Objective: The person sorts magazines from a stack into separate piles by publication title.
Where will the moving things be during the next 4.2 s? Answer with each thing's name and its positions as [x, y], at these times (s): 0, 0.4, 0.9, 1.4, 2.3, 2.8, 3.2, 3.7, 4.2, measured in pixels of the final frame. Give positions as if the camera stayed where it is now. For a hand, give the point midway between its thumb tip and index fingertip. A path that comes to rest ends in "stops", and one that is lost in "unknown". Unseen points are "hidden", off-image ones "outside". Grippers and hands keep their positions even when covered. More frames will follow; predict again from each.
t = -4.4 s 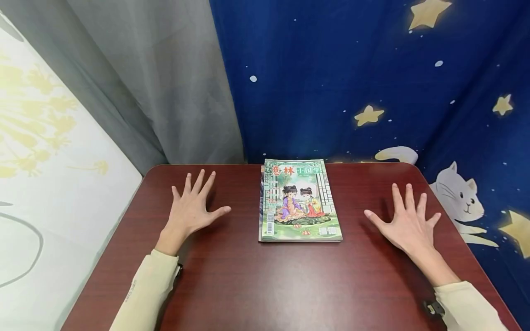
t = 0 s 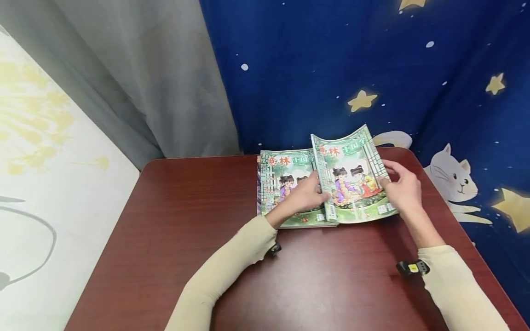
green magazine with two girls on cover: [352, 179] [370, 179] [369, 183] stops
left hand: [322, 183] [338, 184] [338, 198] [337, 206] [345, 203] [336, 201] [285, 180] [259, 186] [260, 191]
right hand: [378, 168] [396, 168] [394, 171] [396, 180] [369, 179] [331, 183] [324, 187] [320, 188] [318, 190]

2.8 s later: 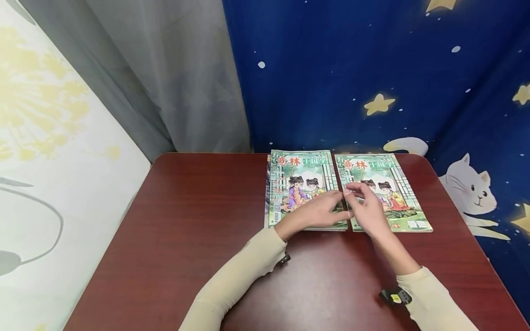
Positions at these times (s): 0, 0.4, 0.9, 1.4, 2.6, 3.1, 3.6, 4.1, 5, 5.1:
green magazine with two girls on cover: [305, 188] [305, 188] [305, 189] [305, 188] [308, 191] [316, 189] [337, 183] [373, 176] [390, 188] [390, 188]
left hand: [347, 205] [295, 180] [268, 186] [268, 190] [274, 184] [284, 180] [302, 174] [335, 179] [359, 198] [359, 197]
right hand: [342, 187] [335, 190] [330, 191] [328, 193] [331, 195] [339, 198] [366, 192] [409, 179] [429, 190] [428, 191]

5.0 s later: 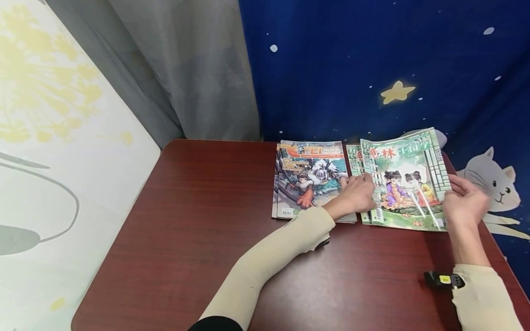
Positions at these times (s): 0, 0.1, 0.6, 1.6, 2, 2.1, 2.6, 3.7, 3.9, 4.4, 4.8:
left hand: [371, 191] [371, 191] [370, 193] [368, 191] [367, 186] [361, 181] [306, 164] [279, 178] [282, 175] [287, 172] [286, 171]
right hand: [446, 186] [445, 186] [442, 185] [438, 181] [414, 179] [404, 179] [365, 178] [340, 185] stops

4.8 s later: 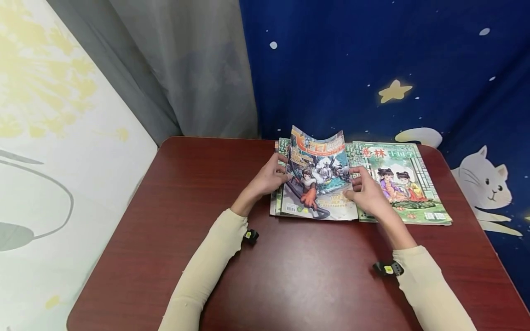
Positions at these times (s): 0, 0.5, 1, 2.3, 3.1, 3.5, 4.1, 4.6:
orange-titled magazine with anime cover: [320, 177] [310, 171] [276, 164] [237, 171] stops
left hand: [284, 168] [274, 162] [242, 158] [206, 163] [204, 170] [199, 170] [240, 161] [276, 175]
right hand: [341, 182] [332, 175] [300, 169] [260, 176] [258, 183] [268, 178] [319, 171] [337, 174]

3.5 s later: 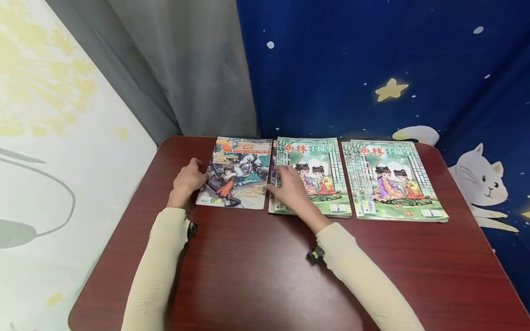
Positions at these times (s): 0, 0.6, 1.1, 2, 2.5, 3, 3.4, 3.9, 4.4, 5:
green magazine with two girls on cover: [311, 175] [311, 175] [312, 174] [312, 175] [314, 175] [322, 174] [332, 169] [372, 169] [400, 175] [403, 181]
left hand: [198, 169] [239, 160] [274, 173] [279, 177] [281, 171] [287, 168] [299, 168] [334, 174] [361, 175] [365, 192]
right hand: [266, 177] [317, 169] [334, 172] [334, 177] [336, 177] [344, 177] [362, 171] [407, 170] [435, 170] [442, 183]

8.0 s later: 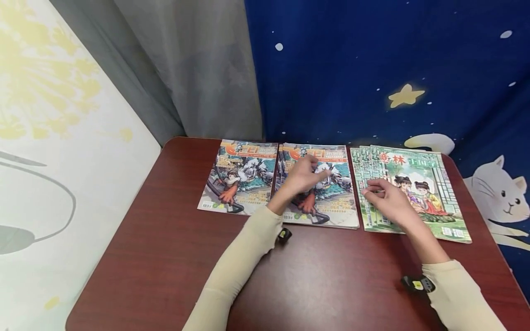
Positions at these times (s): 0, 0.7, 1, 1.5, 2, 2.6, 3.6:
orange-titled magazine with anime cover: [318, 184] [316, 184] [317, 184] [322, 184] [322, 183] [308, 173] [242, 180]
left hand: [319, 167] [281, 175] [280, 178] [285, 166] [288, 164] [273, 155] [209, 162]
right hand: [360, 186] [343, 187] [343, 189] [347, 189] [348, 187] [334, 176] [266, 184]

